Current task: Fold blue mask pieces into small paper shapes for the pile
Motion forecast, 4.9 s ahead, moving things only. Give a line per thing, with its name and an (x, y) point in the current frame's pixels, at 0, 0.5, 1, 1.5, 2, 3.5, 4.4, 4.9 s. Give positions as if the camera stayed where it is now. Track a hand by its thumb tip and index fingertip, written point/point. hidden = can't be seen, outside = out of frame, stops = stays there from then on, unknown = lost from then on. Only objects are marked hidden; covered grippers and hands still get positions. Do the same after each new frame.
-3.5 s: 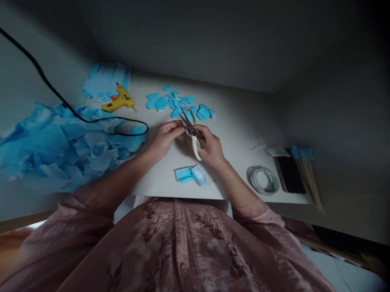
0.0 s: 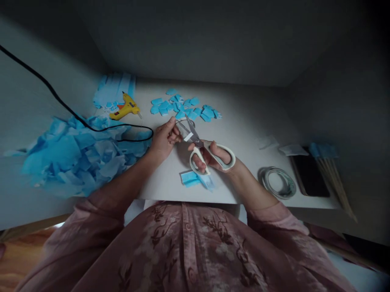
left hand: (173, 111)/(175, 133) (179, 119)/(175, 133) (174, 114)/(175, 129) (175, 113)/(174, 133) (185, 126)/(177, 141) (187, 128)/(182, 140) (187, 128)/(187, 138) (189, 128)/(185, 136)
right hand: (214, 140)/(188, 151) (219, 136)/(193, 147) (212, 140)/(189, 151) (211, 141)/(188, 151) (210, 138)/(187, 150) (214, 138)/(189, 147) (213, 136)/(190, 151) (203, 147)/(186, 149)

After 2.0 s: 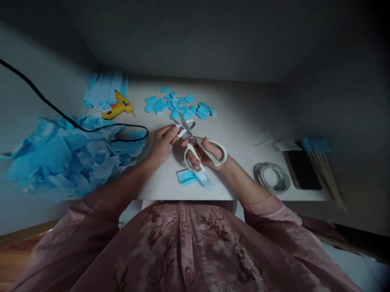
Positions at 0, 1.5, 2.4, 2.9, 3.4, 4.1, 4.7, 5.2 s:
white-handled scissors: (195, 142) (196, 141) (197, 141) (194, 143) (186, 159) (201, 133) (195, 144) (197, 142)
thin white tape roll: (186, 127) (185, 127) (187, 127) (184, 127) (180, 127) (176, 122) (184, 128) (185, 127)
left hand: (180, 124)/(172, 139) (182, 126)/(177, 138) (182, 127)/(182, 136) (184, 126)/(180, 134) (179, 118)/(178, 126) (170, 114)/(174, 120) (176, 115)/(175, 129) (178, 122)/(176, 135)
right hand: (205, 136)/(183, 148) (208, 135)/(184, 145) (208, 133)/(186, 150) (198, 145)/(181, 147) (186, 170)/(172, 162) (209, 136)/(188, 138) (202, 141)/(181, 150) (204, 133)/(179, 149)

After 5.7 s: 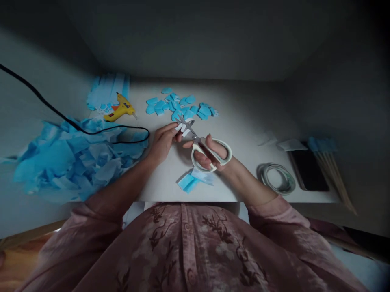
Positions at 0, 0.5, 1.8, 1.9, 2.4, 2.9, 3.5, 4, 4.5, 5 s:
white-handled scissors: (199, 142) (196, 146) (210, 132) (206, 135) (200, 142) (197, 145) (196, 143) (197, 144) (192, 152) (191, 165)
thin white tape roll: (186, 127) (187, 129) (180, 129) (180, 128) (180, 122) (183, 126) (186, 127) (185, 124) (177, 130) (180, 133)
left hand: (179, 127)/(180, 136) (176, 122)/(178, 130) (176, 119)/(185, 126) (178, 127)/(186, 126) (171, 114)/(175, 123) (174, 113)/(174, 127) (180, 117)/(176, 133) (178, 122)/(183, 128) (174, 116)/(175, 128) (181, 123)/(181, 134)
right hand: (206, 132)/(183, 149) (204, 139)/(185, 155) (227, 128)/(192, 136) (222, 128)/(187, 139) (210, 137)/(185, 150) (205, 139)/(183, 153) (203, 135)/(183, 153) (203, 134)/(183, 152) (201, 145)/(181, 164) (186, 184)/(175, 172)

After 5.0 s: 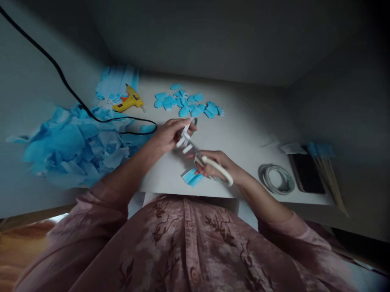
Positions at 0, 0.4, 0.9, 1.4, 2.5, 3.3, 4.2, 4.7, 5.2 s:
white-handled scissors: (201, 157) (201, 165) (200, 160) (202, 159) (206, 164) (263, 174) (278, 183) (239, 153) (239, 153)
thin white tape roll: (190, 127) (189, 128) (192, 130) (192, 131) (194, 136) (195, 123) (245, 127) stops
blue and white mask piece: (208, 172) (208, 172) (208, 172) (208, 172) (208, 172) (208, 172) (208, 172) (208, 172) (217, 149)
blue mask piece with dark edge: (191, 178) (191, 178) (191, 178) (191, 178) (191, 178) (191, 178) (191, 178) (191, 178) (199, 153)
left hand: (192, 117)/(191, 129) (192, 112)/(191, 128) (196, 124)/(194, 135) (196, 128)/(194, 137) (198, 129)/(196, 140) (198, 115)/(197, 126) (231, 127)/(240, 116) (200, 167)/(202, 164) (186, 159)/(187, 160)
right hand: (197, 174)/(183, 164) (211, 169)/(188, 168) (217, 154)/(187, 167) (217, 152)/(190, 170) (211, 157)/(187, 168) (248, 173)/(238, 158) (267, 181)/(256, 178) (238, 155)/(233, 154) (224, 150)/(223, 152)

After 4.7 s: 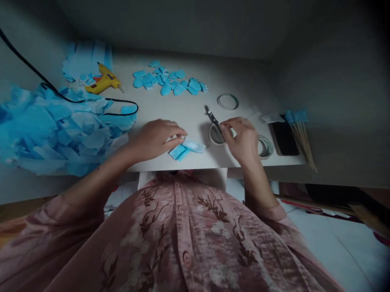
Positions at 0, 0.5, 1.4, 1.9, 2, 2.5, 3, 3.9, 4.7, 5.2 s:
blue and white mask piece: (194, 146) (200, 121) (184, 101) (176, 100) (175, 102) (174, 108) (171, 96) (175, 108) (170, 102) (172, 103)
blue mask piece with dark edge: (178, 152) (184, 129) (185, 119) stops
left hand: (183, 139)/(187, 138) (172, 136)/(173, 138) (180, 91)/(183, 90) (173, 95)/(168, 96) (171, 94)/(170, 97) (173, 99)/(173, 101) (166, 88)/(166, 93) (174, 96)/(173, 100) (170, 85)/(164, 97) (171, 87)/(166, 98)
right hand: (220, 125)/(217, 126) (206, 121)/(206, 125) (184, 88)/(187, 98) (184, 96)/(185, 107) (183, 97)/(185, 107) (182, 105)/(182, 112) (191, 93)/(190, 91) (180, 98)/(186, 108) (196, 86)/(183, 95) (178, 104)/(175, 104)

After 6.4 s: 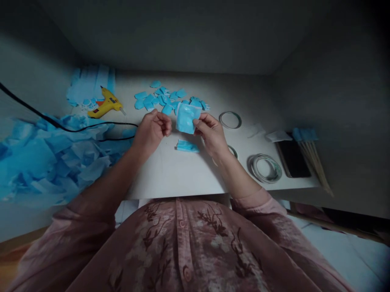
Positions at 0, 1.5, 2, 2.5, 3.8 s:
blue and white mask piece: (188, 118) (177, 113) (178, 114) (179, 117) (175, 118)
left hand: (157, 103)/(167, 121) (172, 126)/(175, 106) (175, 120)/(176, 110) (175, 120)/(174, 109) (174, 119)/(172, 125)
right hand: (192, 119)/(195, 121) (180, 133)/(185, 123) (184, 127)/(187, 130) (179, 129)/(190, 103) (184, 132)/(174, 117)

